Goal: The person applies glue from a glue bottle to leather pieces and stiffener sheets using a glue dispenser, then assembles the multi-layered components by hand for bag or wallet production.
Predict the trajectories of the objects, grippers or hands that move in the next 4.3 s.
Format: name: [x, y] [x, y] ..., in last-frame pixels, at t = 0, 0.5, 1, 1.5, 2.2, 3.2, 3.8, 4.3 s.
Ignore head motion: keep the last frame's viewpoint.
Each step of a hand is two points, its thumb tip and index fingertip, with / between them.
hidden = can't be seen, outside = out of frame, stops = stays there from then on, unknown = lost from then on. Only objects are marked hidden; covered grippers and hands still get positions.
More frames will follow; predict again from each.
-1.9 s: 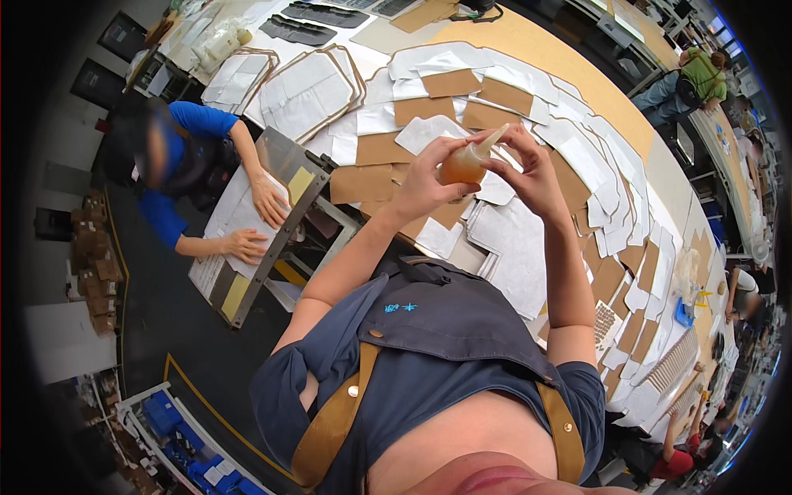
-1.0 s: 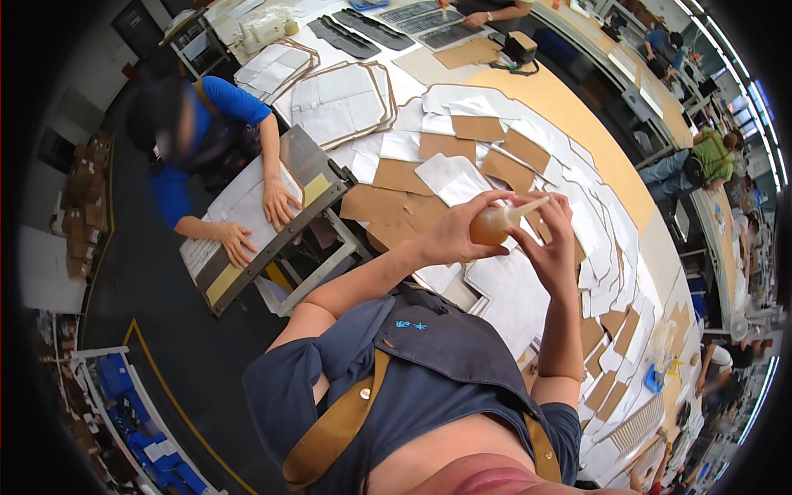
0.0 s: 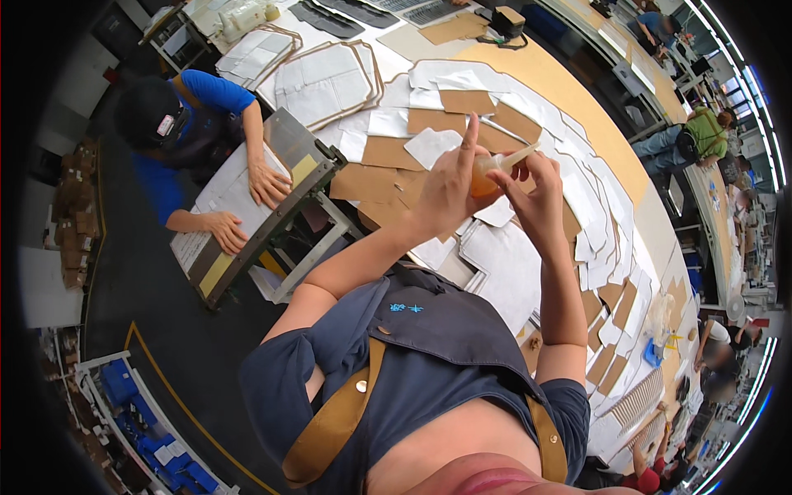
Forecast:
glue squeeze bottle with amber glue: [489, 173] [490, 223] [501, 182] [506, 177] [507, 221] [527, 191] [503, 234] [529, 205]
left hand: [504, 191]/[470, 114] [503, 243]/[540, 175] [513, 208]/[490, 115] [521, 194]/[483, 108] [514, 248]/[555, 160] [533, 209]/[514, 117] [514, 258]/[548, 225] [532, 231]/[534, 140]
right hand: [490, 176]/[505, 158] [521, 228]/[510, 198] [507, 186]/[514, 164] [510, 180]/[522, 162] [535, 233]/[527, 204] [527, 194]/[543, 173] [538, 246]/[525, 215] [528, 210]/[542, 195]

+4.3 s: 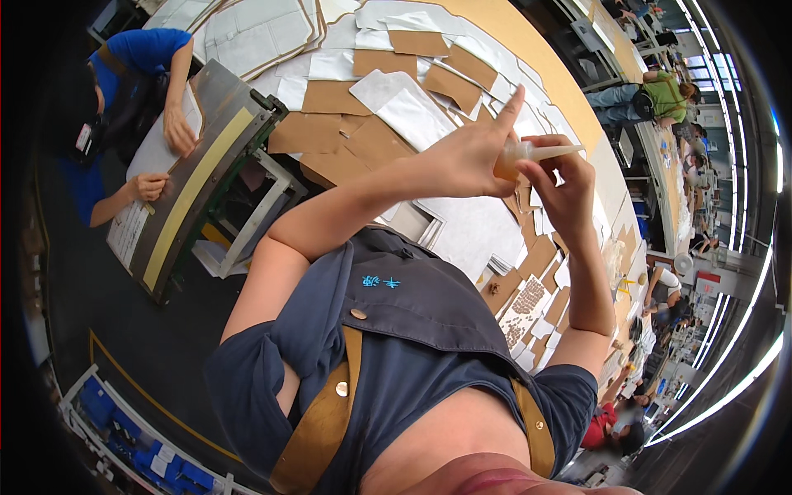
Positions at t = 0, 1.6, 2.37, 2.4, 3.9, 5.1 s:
glue squeeze bottle with amber glue: [512, 158] [516, 175] [519, 195] [517, 198] [519, 234] [509, 307]
left hand: [513, 186]/[519, 89] [502, 201]/[509, 121] [509, 235]/[536, 148] [509, 245]/[543, 156] [487, 261]/[530, 203] [456, 237]/[481, 209]
right hand: [513, 165]/[527, 148] [507, 196]/[514, 183] [520, 214]/[533, 194] [525, 220]/[539, 196] [496, 249]/[513, 232] [511, 308]/[517, 310]

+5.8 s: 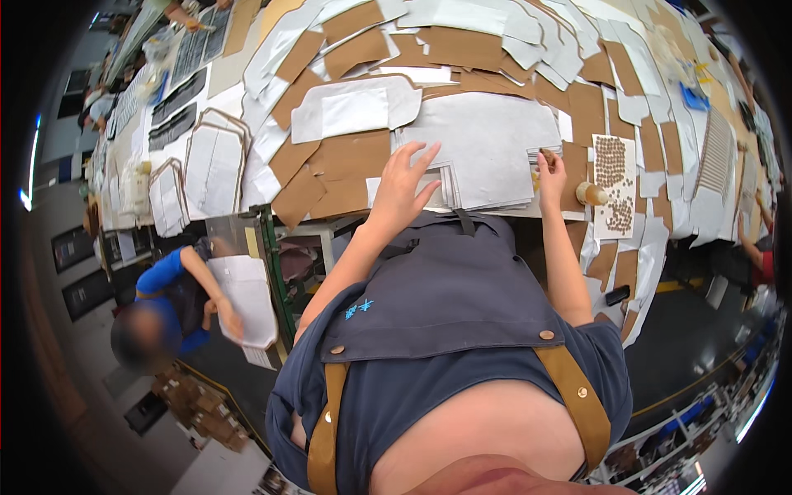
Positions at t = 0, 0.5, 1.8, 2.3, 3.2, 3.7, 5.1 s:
crumpled brown wiping scrap: [547, 157] [429, 153] [433, 180] [409, 160] [441, 145] [420, 161] [377, 135]
left hand: [436, 181]/[439, 144] [408, 165]/[420, 153] [399, 167]/[421, 145] [403, 172]/[415, 165] [409, 169]/[425, 147] [413, 177]/[412, 169] [384, 169]/[391, 161]
right hand: [539, 155]/[545, 150] [433, 159]/[431, 141] [449, 170]/[434, 164] [424, 159]/[428, 156] [469, 146]/[467, 139] [428, 171]/[436, 166] [390, 138]/[388, 122]

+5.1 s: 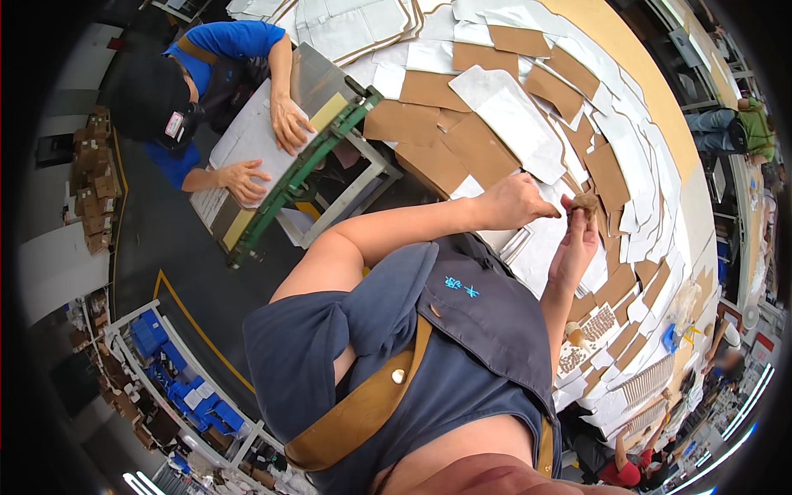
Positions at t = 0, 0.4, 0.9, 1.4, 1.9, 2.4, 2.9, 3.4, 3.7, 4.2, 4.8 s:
crumpled brown wiping scrap: [584, 204] [558, 207] [563, 198] [564, 208] [577, 175] [540, 177] [517, 164] [498, 156] [497, 151] [507, 159] [516, 155]
left hand: [543, 213]/[555, 216] [534, 212]/[530, 212] [537, 217]/[542, 221] [539, 216]/[537, 217] [536, 182]/[552, 186] [515, 189]/[511, 190] [487, 181]/[486, 184] [479, 180]/[480, 182] [476, 177]/[482, 177] [479, 164]/[494, 168] [480, 166]/[492, 172]
right hand: [579, 210]/[582, 196] [552, 211]/[557, 199] [560, 200]/[563, 192] [558, 211]/[563, 208] [575, 181]/[567, 172] [533, 183]/[537, 176] [504, 172]/[501, 174] [493, 158]/[487, 171] [491, 155]/[491, 170] [493, 167]/[494, 160] [505, 156]/[495, 156]

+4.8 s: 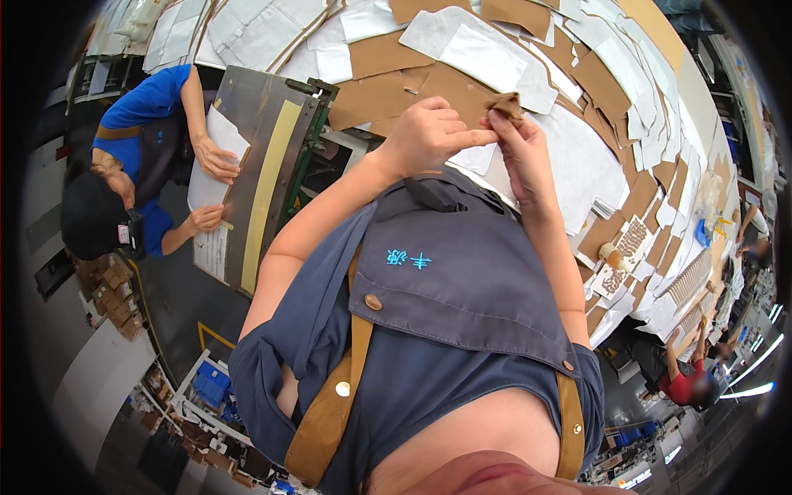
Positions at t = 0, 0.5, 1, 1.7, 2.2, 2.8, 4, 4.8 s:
crumpled brown wiping scrap: [505, 109] [501, 127] [504, 136] [513, 126] [502, 130] [519, 111] [539, 188] [586, 229]
left hand: [467, 134]/[484, 137] [467, 140]/[491, 141] [472, 141]/[491, 142] [479, 143]/[495, 148] [472, 141]/[493, 144] [478, 139]/[501, 139] [467, 118]/[458, 129] [546, 198]/[550, 191]
right hand: [493, 115]/[481, 115] [495, 135]/[494, 125] [498, 147]/[498, 129] [497, 135]/[493, 126] [494, 139]/[489, 127] [505, 116]/[498, 111] [539, 191]/[532, 190] [578, 223]/[570, 222]

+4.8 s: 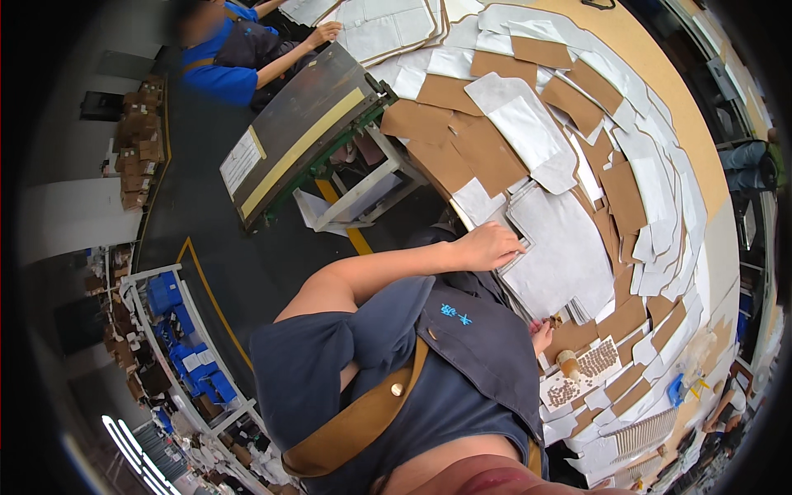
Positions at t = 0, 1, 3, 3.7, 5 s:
left hand: [517, 255]/[524, 251] [371, 242]/[370, 233] [418, 232]/[406, 227] [417, 206]/[422, 199] [525, 301]/[545, 290]
right hand: [550, 320]/[544, 317] [564, 337]/[561, 333] [468, 235]/[472, 231] [471, 270]/[475, 266] [557, 324]/[570, 320]

